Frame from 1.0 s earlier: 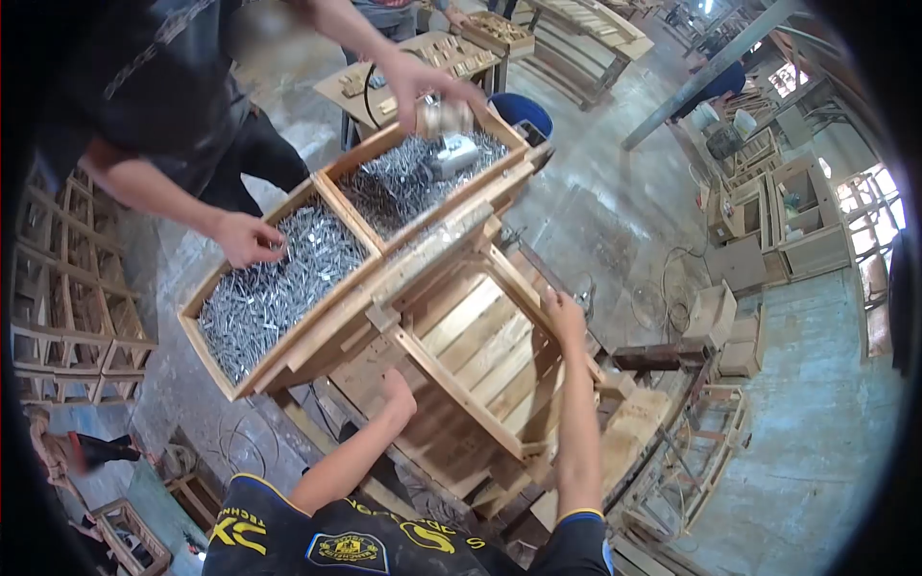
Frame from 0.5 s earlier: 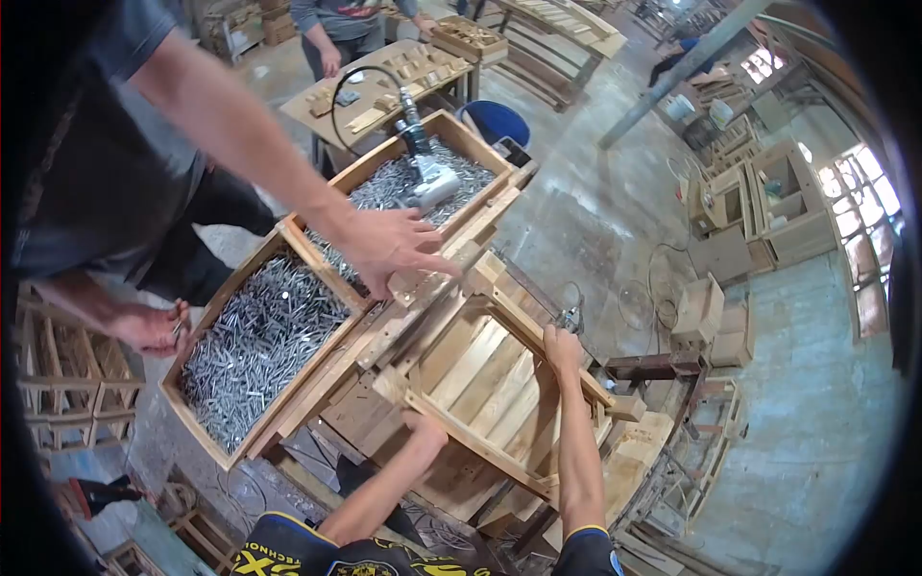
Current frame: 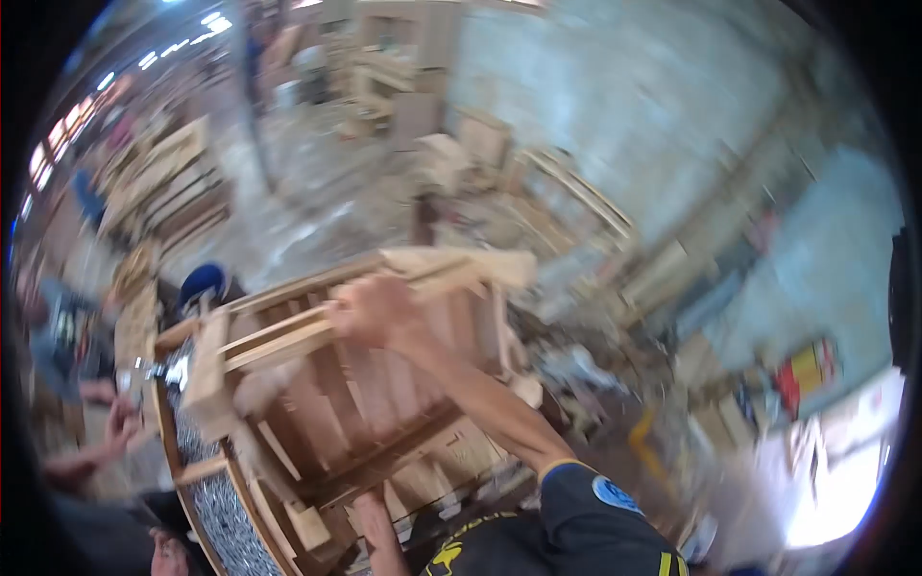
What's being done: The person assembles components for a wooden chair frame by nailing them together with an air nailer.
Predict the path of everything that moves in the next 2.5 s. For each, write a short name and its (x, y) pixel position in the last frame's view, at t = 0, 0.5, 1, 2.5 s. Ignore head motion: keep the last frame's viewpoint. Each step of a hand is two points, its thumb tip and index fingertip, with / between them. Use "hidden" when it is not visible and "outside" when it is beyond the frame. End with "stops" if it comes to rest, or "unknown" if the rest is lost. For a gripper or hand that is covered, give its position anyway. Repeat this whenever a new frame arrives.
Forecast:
slatted wooden chair frame: (360, 396) (674, 411) (694, 574) outside
left hand: (324, 479)/(339, 452) (420, 514)/(450, 468) (560, 539)/(602, 505) (552, 522)/(562, 530)
right hand: (334, 305)/(348, 310) outside outside outside

